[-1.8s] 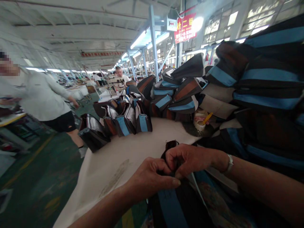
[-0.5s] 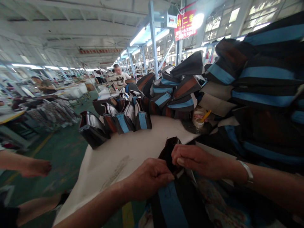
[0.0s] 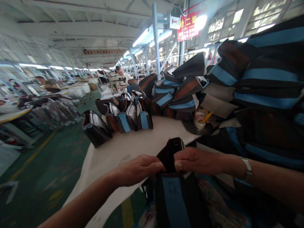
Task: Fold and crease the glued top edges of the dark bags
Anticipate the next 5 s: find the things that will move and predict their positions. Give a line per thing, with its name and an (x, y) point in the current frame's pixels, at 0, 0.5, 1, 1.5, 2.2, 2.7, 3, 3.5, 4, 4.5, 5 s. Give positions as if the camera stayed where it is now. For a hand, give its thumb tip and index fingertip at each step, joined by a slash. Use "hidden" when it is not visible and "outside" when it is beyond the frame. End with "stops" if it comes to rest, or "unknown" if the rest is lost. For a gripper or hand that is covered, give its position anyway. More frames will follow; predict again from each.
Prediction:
dark bag with blue stripe: (177, 193) (178, 195) (177, 198) (176, 205) (163, 182) (189, 184) (167, 176) (168, 186) (176, 191) stops
left hand: (164, 164)/(164, 177) (160, 163)/(159, 182) (163, 181)/(157, 183) (161, 189)/(159, 194) (152, 151)/(152, 156) (174, 155)/(169, 148) (147, 130)/(146, 137) (191, 182)/(182, 172) (180, 174)/(179, 173) (181, 174)/(177, 173) (177, 172)/(177, 172)
right hand: (176, 170)/(187, 175) (177, 183)/(188, 180) (171, 175)/(184, 177) (170, 189)/(179, 191) (189, 153)/(183, 153) (170, 159)/(173, 158) (194, 152)/(195, 160) (191, 179)/(184, 165) (189, 182)/(184, 165) (185, 177)/(183, 168) (184, 173)/(183, 168)

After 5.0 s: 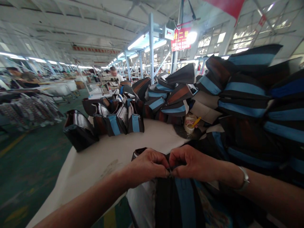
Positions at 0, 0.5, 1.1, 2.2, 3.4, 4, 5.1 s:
dark bag with blue stripe: (164, 195) (164, 196) (169, 197) (156, 196) (157, 195) (157, 194) (158, 197)
left hand: (167, 176)/(167, 176) (164, 171)/(169, 181) (175, 182)/(170, 189) (160, 179)/(157, 175) (160, 177)/(160, 178) (161, 176)/(161, 177) (165, 183)/(162, 182)
right hand: (174, 177)/(173, 172) (176, 172)/(174, 175) (181, 162)/(185, 171) (166, 184)/(166, 174) (168, 175)/(165, 171) (164, 176)/(165, 170) (169, 180)/(168, 173)

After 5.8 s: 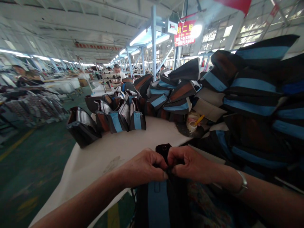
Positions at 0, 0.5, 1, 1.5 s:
left hand: (165, 178)/(164, 179) (166, 177)/(165, 175) (165, 170)/(161, 176) (169, 165)/(159, 177)
right hand: (176, 173)/(172, 170) (171, 170)/(169, 166) (174, 168)/(170, 166) (179, 177)/(172, 176)

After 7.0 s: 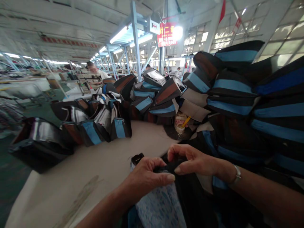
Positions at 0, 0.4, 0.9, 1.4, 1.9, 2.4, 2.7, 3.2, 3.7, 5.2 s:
dark bag with blue stripe: (169, 199) (170, 192) (169, 192) (170, 195) (179, 196) (168, 200) (145, 210) (147, 204) (150, 205) (150, 207)
left hand: (175, 180)/(167, 179) (173, 175)/(170, 176) (173, 170)/(169, 175) unknown
right hand: (178, 175)/(172, 165) (175, 175)/(172, 166) (174, 169)/(171, 169) (178, 172)/(176, 174) (183, 165)/(182, 170) (159, 159)/(165, 163) (153, 187)/(150, 174) (155, 181)/(155, 172) (157, 178)/(155, 175) (157, 174)/(157, 174)

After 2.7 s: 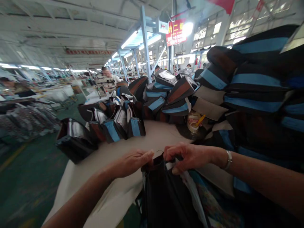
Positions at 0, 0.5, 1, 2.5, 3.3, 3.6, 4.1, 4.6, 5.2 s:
dark bag with blue stripe: (170, 196) (173, 190) (176, 192) (174, 195) (181, 200) (183, 198) (182, 195) (179, 195) (178, 192)
left hand: (156, 156)/(150, 171) (173, 174)/(169, 173) (176, 170)/(170, 174) (171, 169)/(165, 177) (174, 163)/(172, 177) (168, 164)/(162, 175) (169, 166)/(166, 172) (169, 164)/(159, 175) (177, 168)/(169, 174)
right hand: (175, 178)/(171, 167) (179, 171)/(177, 164) (179, 170)/(177, 167) (178, 167)/(178, 166) (185, 177)/(191, 178) (179, 163)/(189, 169) (176, 168)/(189, 171) (183, 173)/(190, 176) (181, 160)/(175, 165)

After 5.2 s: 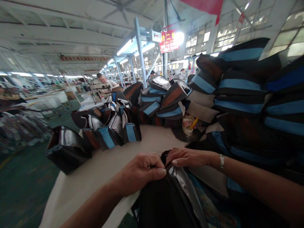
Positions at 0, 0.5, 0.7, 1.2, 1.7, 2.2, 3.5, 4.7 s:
dark bag with blue stripe: (170, 196) (180, 187) (173, 189) (164, 195) (163, 198) (163, 198) (162, 201) (167, 205)
left hand: (167, 172)/(161, 179) (165, 157)/(163, 155) (156, 150)/(157, 154) (170, 175)/(171, 176) (175, 187)/(170, 183) (169, 183)/(169, 183) (168, 181)/(170, 185) (164, 185)/(159, 193)
right hand: (174, 164)/(169, 169) (163, 168)/(167, 168) (166, 163)/(175, 168) (182, 182)/(180, 177) (178, 189)/(178, 177) (179, 179)/(177, 178) (179, 178)/(176, 182) (178, 189)/(184, 194)

